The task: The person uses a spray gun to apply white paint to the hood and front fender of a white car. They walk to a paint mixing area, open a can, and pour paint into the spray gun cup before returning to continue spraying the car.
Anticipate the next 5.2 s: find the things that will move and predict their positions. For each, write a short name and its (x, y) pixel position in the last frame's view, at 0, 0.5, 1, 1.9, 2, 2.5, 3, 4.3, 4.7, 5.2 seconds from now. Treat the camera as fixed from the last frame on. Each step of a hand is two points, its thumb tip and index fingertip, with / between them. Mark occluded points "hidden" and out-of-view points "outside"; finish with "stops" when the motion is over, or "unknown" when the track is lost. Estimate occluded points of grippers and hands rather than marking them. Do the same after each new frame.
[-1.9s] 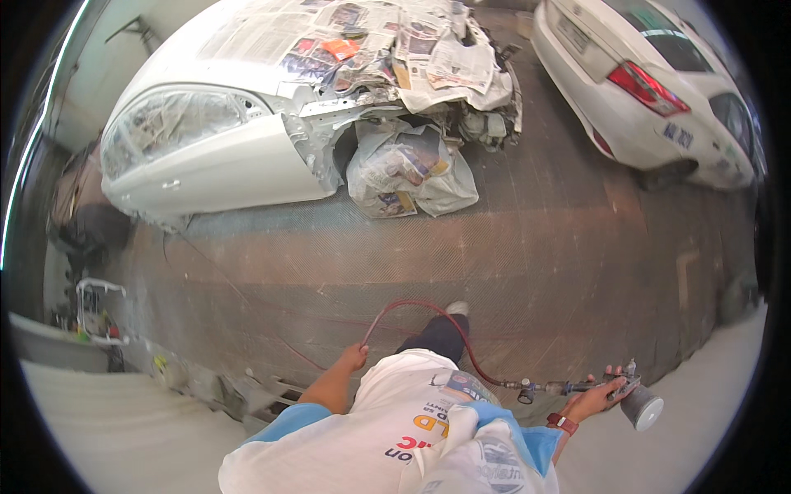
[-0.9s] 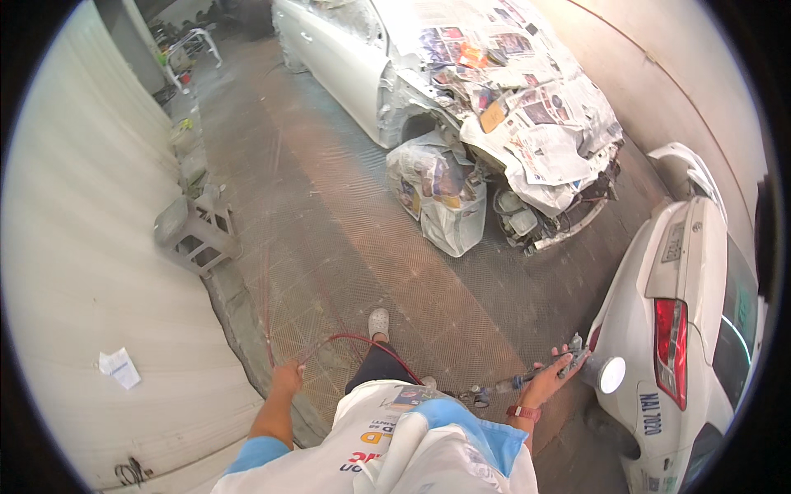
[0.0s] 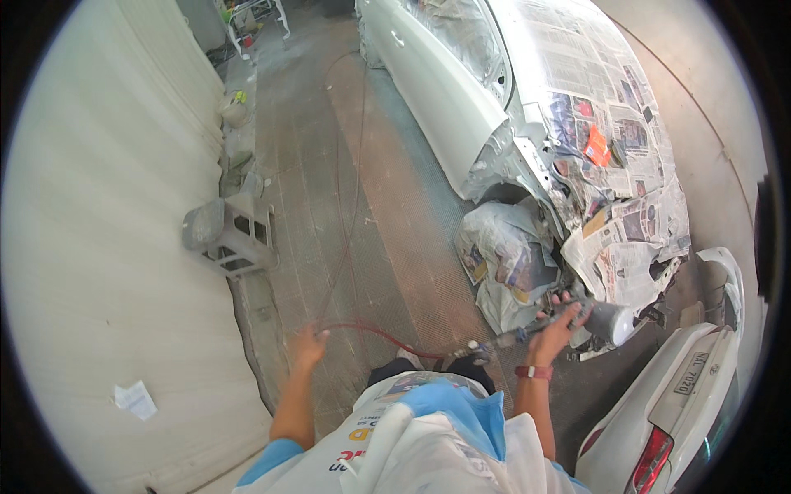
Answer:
spray gun with metal cup: (583, 316) (385, 116) (293, 98) (296, 41) (296, 36) (289, 22) (293, 15) outside outside outside
red air hose: (365, 329) (359, 118) (302, 130) (323, 34) (320, 31) (301, 11) hidden hidden outside hidden
round white cup lid: (623, 326) (411, 103) (300, 85) outside outside (289, 4) outside outside outside outside
left hand: (328, 333)/(314, 324) (375, 153)/(367, 136) (299, 96)/(296, 100) (294, 41)/(292, 46) (293, 37)/(291, 40) (288, 23)/(287, 25) (291, 16)/(290, 17) outside outside outside
right hand: (576, 303)/(588, 298) (369, 126)/(385, 113) (305, 59)/(297, 46) (305, 1)/outside (301, 2)/outside (292, 4)/(287, 4) (298, 1)/outside (343, 12)/(347, 14) outside outside

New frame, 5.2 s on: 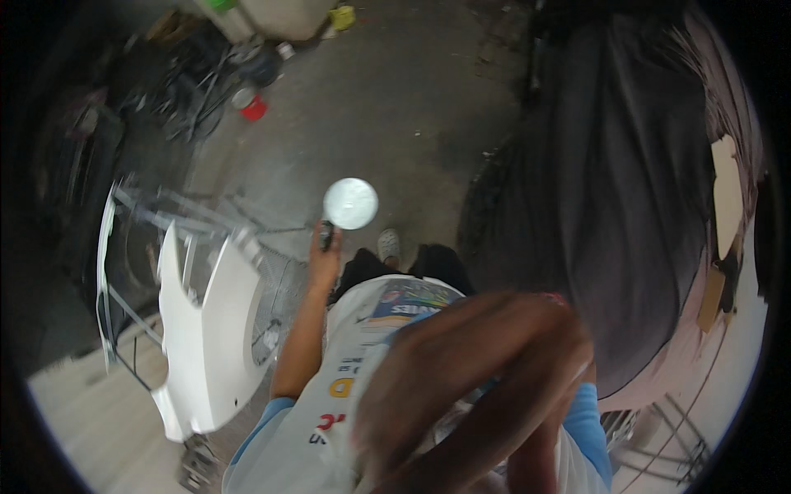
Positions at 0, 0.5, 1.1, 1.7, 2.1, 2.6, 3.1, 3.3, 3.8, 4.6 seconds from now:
spray gun with metal cup: (331, 224) (366, 59) outside outside outside outside outside outside outside outside
round white cup lid: (351, 204) (368, 50) outside outside outside outside outside outside outside outside
left hand: (337, 232)/(327, 223) (375, 55)/(370, 61) outside outside outside outside outside outside outside outside
right hand: outside/(422, 481) outside (503, 42)/(507, 50) (515, 1)/(517, 8) outside outside outside outside outside outside

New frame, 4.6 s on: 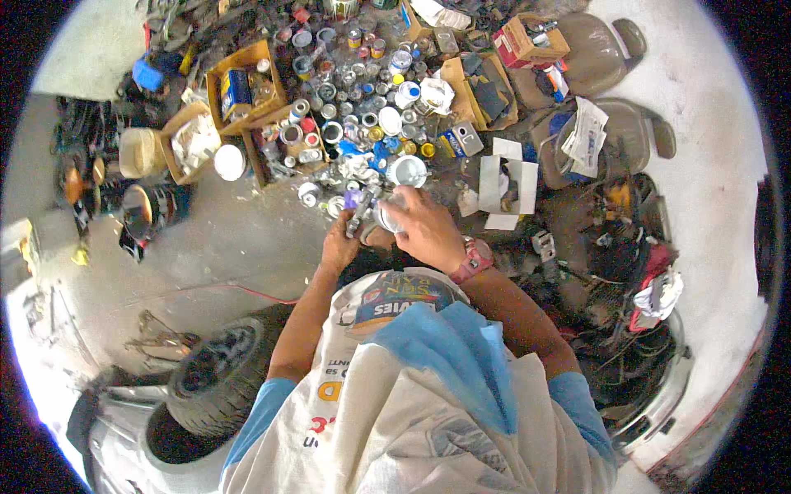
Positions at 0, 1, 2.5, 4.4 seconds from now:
spray gun with metal cup: (366, 215) (360, 239) stops
red air hose: (260, 294) (333, 268) (344, 291) (341, 296)
round white cup lid: (389, 215) (484, 137) (467, 142) (467, 142)
left hand: (360, 226)/(350, 209) (369, 257)/(357, 261) (360, 246)/(355, 250) (363, 239)/(358, 241)
right hand: (399, 233)/(388, 200) (477, 145)/(487, 124) (477, 121)/(486, 107) (365, 229)/(349, 223)

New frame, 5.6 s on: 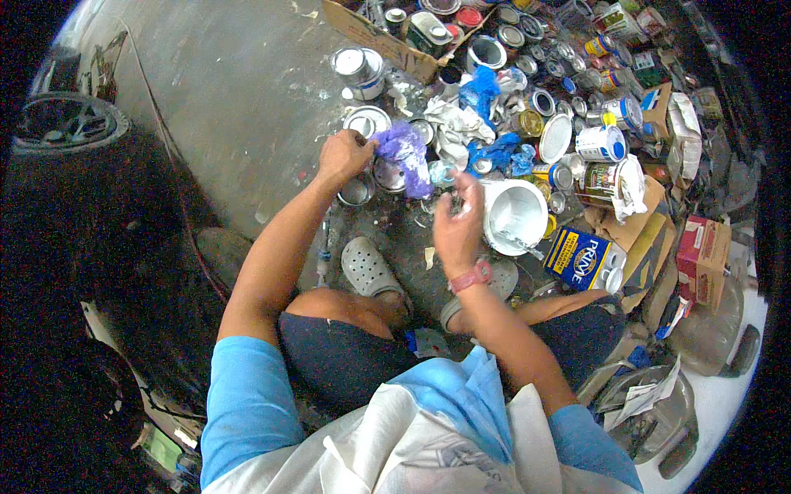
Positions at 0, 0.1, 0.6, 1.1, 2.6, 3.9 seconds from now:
purple strainer cloth: (404, 154) (403, 153) (379, 167) (394, 200) (367, 197) (358, 199)
small plastic paint bottle: (442, 173) (442, 173) (442, 173) (442, 173) (442, 173) (382, 195)
left hand: (374, 144)/(360, 142) (375, 143)/(365, 140) (366, 159)/(363, 153) (341, 210)/(355, 196) (342, 200)/(343, 170) (353, 198)/(349, 168)
right hand: (447, 194)/(456, 173) (433, 201)/(441, 181) (408, 148)/(406, 137) (431, 181)/(428, 179) (421, 205)/(456, 188) (398, 212)/(395, 180)

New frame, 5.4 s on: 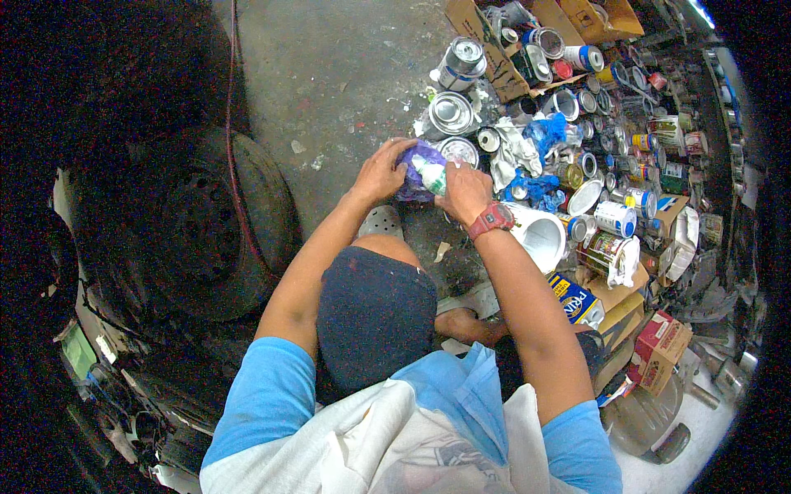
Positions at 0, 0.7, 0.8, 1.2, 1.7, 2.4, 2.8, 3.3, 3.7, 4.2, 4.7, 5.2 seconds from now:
red air hose: (234, 185) (234, 185) (234, 185) (234, 185) (234, 185) (234, 185) (234, 185) (234, 185) (234, 185) (234, 185) (234, 185) (263, 132)
small plastic paint bottle: (431, 174) (431, 175) (431, 175) (431, 175) (431, 173) (492, 192) (499, 174) stops
left hand: (403, 165)/(413, 141) (402, 165)/(413, 141) (402, 165)/(413, 141) (402, 165)/(413, 141) (401, 164)/(412, 140) (398, 165)/(411, 139) (396, 166)/(408, 139) (396, 168)/(408, 142) (397, 167)/(408, 141) (413, 197)/(432, 164) (377, 181)/(362, 152) (383, 179)/(374, 156)
right hand: (438, 197)/(452, 171) (442, 200)/(453, 176) (442, 200)/(454, 175) (442, 201)/(453, 175) (443, 192)/(453, 173) (472, 194)/(498, 187) (479, 178)/(505, 171) (443, 188)/(462, 184) (426, 174)/(433, 177) (425, 171)/(428, 175) (424, 174)/(427, 178) (426, 179)/(437, 181)

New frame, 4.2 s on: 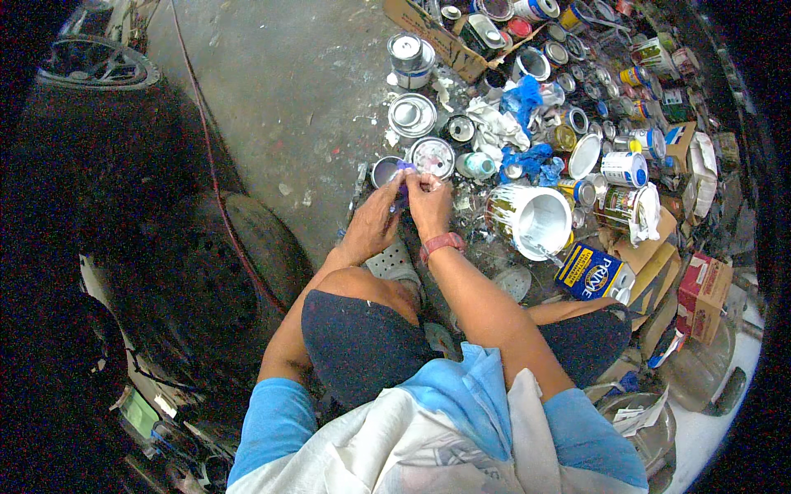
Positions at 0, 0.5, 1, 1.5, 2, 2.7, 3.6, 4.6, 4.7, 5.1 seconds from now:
spray gun with metal cup: (381, 174) (381, 174) (383, 183) (389, 185) (374, 173) (371, 142) (496, 132) (499, 154) (501, 156) (539, 168)
red air hose: (221, 210) (221, 210) (222, 203) (224, 205) (221, 206) (238, 92) (324, 39) (337, 84) (332, 89) (343, 163)
round white cup lid: (620, 296) (620, 296) (620, 296) (620, 296) (620, 296) (620, 296) (636, 276) (654, 219) stops
purple strainer cloth: (403, 183) (396, 187) (411, 187) (434, 189) (485, 164) (476, 170) stops
left hand: (396, 211)/(403, 175) (366, 201)/(346, 177) (370, 199)/(356, 178) (370, 200)/(356, 177) (356, 189)/(342, 166) (343, 158)/(341, 151) (448, 137)/(442, 129) (458, 163)/(442, 133) (461, 163)/(443, 136) (502, 170)/(478, 138)
right hand: (407, 179)/(413, 182) (407, 183)/(412, 185) (406, 190)/(418, 188) (439, 193)/(447, 187) (489, 164)/(498, 152) (509, 151)/(552, 113) (624, 273)/(655, 261) (646, 247)/(674, 261) (625, 283)/(647, 307) (592, 280)/(610, 298)

